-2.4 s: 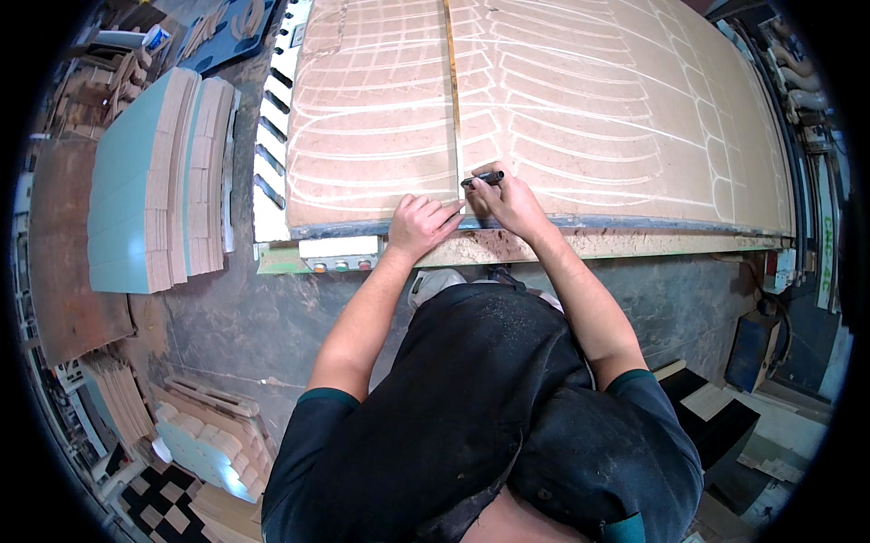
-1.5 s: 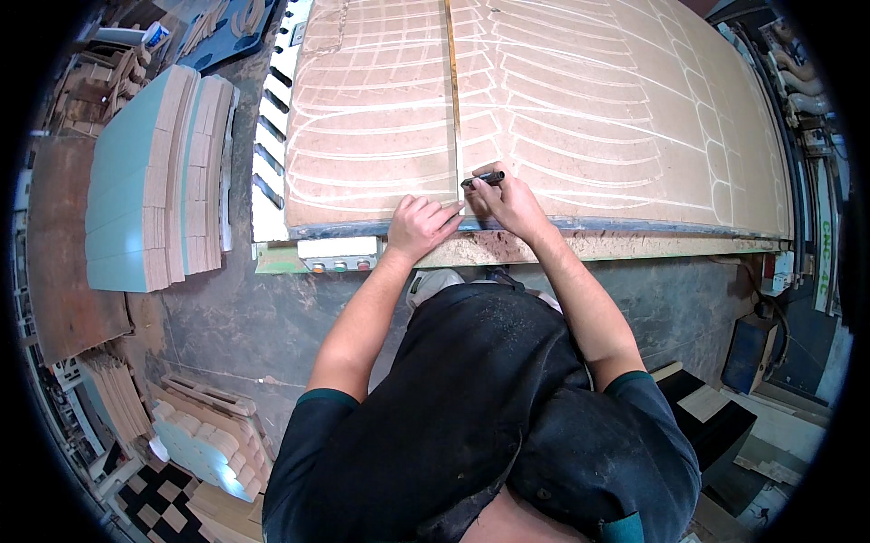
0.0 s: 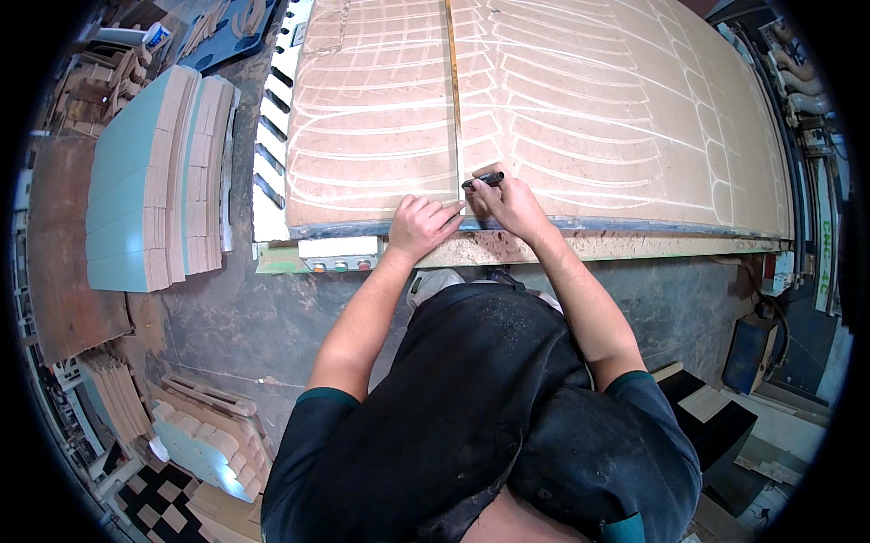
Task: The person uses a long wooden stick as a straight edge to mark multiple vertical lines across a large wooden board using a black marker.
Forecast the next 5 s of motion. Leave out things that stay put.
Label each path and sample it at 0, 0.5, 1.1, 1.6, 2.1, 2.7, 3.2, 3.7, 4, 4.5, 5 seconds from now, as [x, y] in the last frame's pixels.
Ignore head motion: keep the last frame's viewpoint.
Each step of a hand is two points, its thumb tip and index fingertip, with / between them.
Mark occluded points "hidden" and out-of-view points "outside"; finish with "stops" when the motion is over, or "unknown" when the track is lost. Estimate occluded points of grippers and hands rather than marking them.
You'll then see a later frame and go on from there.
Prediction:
black marker: [484, 179] [483, 179] [487, 176] [483, 178] [492, 160] [484, 149] [490, 149] [481, 123] [480, 124] [487, 124] [493, 109]
right hand: [477, 184]/[480, 179] [477, 183]/[481, 181] [481, 181]/[484, 176] [478, 183]/[483, 178] [482, 164]/[487, 159] [471, 155]/[475, 150] [478, 154]/[482, 150] [469, 127]/[474, 125] [468, 128]/[474, 127] [475, 126]/[480, 126] [482, 111]/[485, 112]

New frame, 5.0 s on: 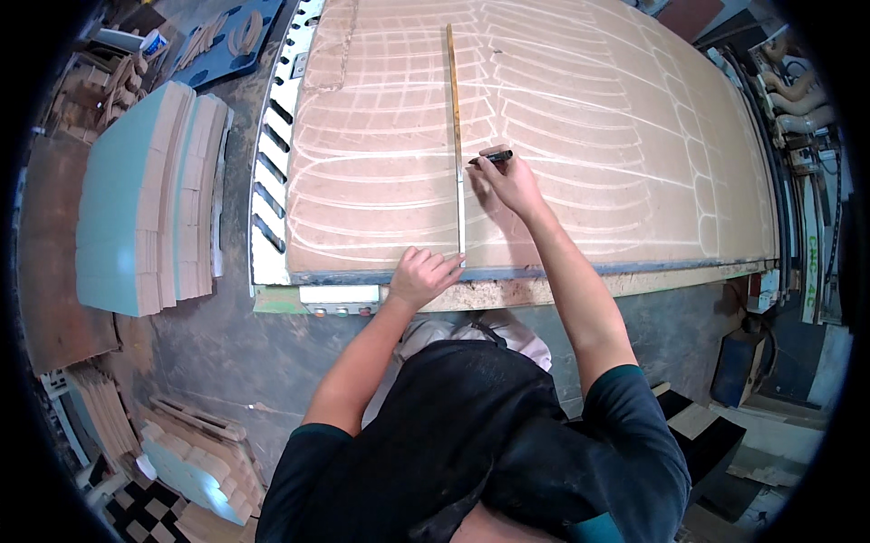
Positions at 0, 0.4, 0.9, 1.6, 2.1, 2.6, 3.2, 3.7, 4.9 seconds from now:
black marker: [492, 157] [479, 147] [477, 149] [481, 125] [475, 125] [483, 127] [473, 104] [473, 104] [472, 83]
right hand: [481, 159]/[483, 159] [469, 151]/[471, 151] [466, 153]/[469, 153] [471, 128]/[471, 130] [464, 129]/[466, 131] [472, 128]/[475, 131] [463, 106]/[465, 112] [463, 108]/[466, 113] [461, 84]/[463, 89]

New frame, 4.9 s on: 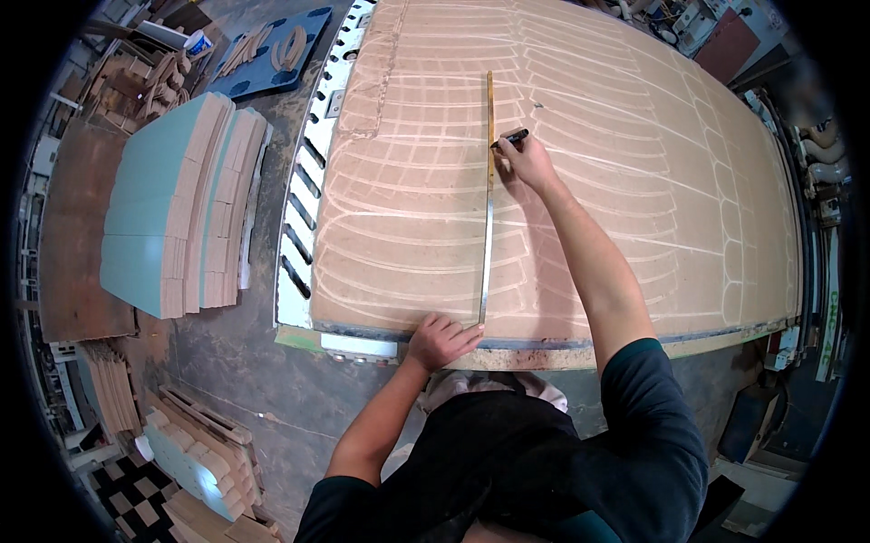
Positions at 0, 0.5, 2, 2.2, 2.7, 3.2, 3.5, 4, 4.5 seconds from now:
black marker: [511, 138] [511, 140] [515, 123] [520, 120] [509, 102] [509, 104] [513, 106] [511, 94] [509, 88]
right hand: [500, 140]/[502, 143] [502, 142]/[504, 146] [503, 123]/[506, 129] [508, 121]/[510, 126] [497, 104]/[502, 110] [498, 106]/[502, 112] [503, 105]/[506, 115] [504, 94]/[507, 101] [497, 87]/[502, 94]

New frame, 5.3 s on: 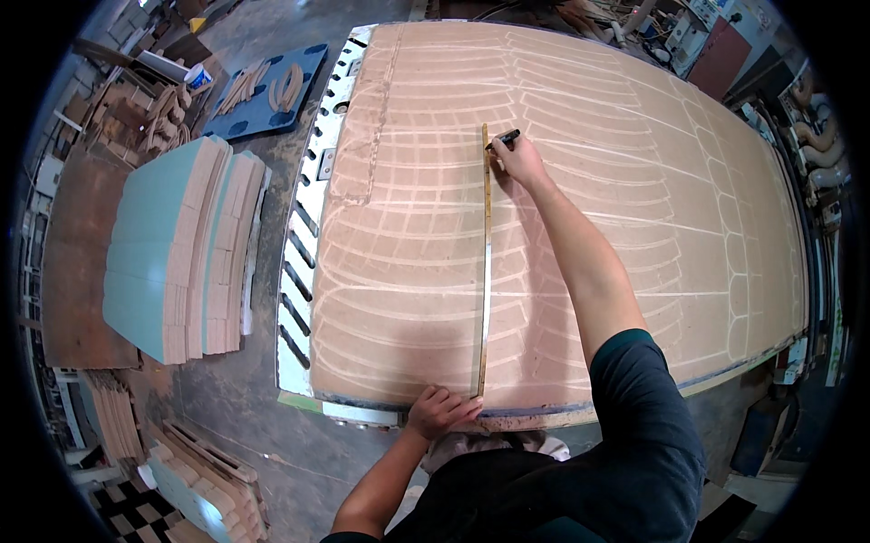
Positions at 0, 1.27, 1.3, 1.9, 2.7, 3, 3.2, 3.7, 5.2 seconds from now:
black marker: [504, 140] [507, 121] [508, 122] [505, 122] [510, 124] [532, 139] [555, 198] [599, 399] [605, 433]
long wooden straight-edge stick: [488, 257] [490, 256] [491, 256] [490, 256] [488, 257] [487, 260] [489, 260] [487, 270] [481, 281]
left hand: [476, 408]/[480, 400] [476, 408]/[482, 400] [476, 408]/[482, 400] [477, 408]/[483, 399] [477, 408]/[483, 400] [476, 408]/[479, 402] [473, 406]/[480, 401] [479, 399]/[481, 390] [473, 385]/[449, 363]
right hand: [493, 140]/[499, 148] [496, 122]/[499, 130] [496, 121]/[499, 130] [494, 122]/[498, 130] [499, 123]/[503, 131] [517, 134]/[513, 131] [540, 192]/[535, 184] [588, 389]/[589, 380] [596, 427]/[595, 416]

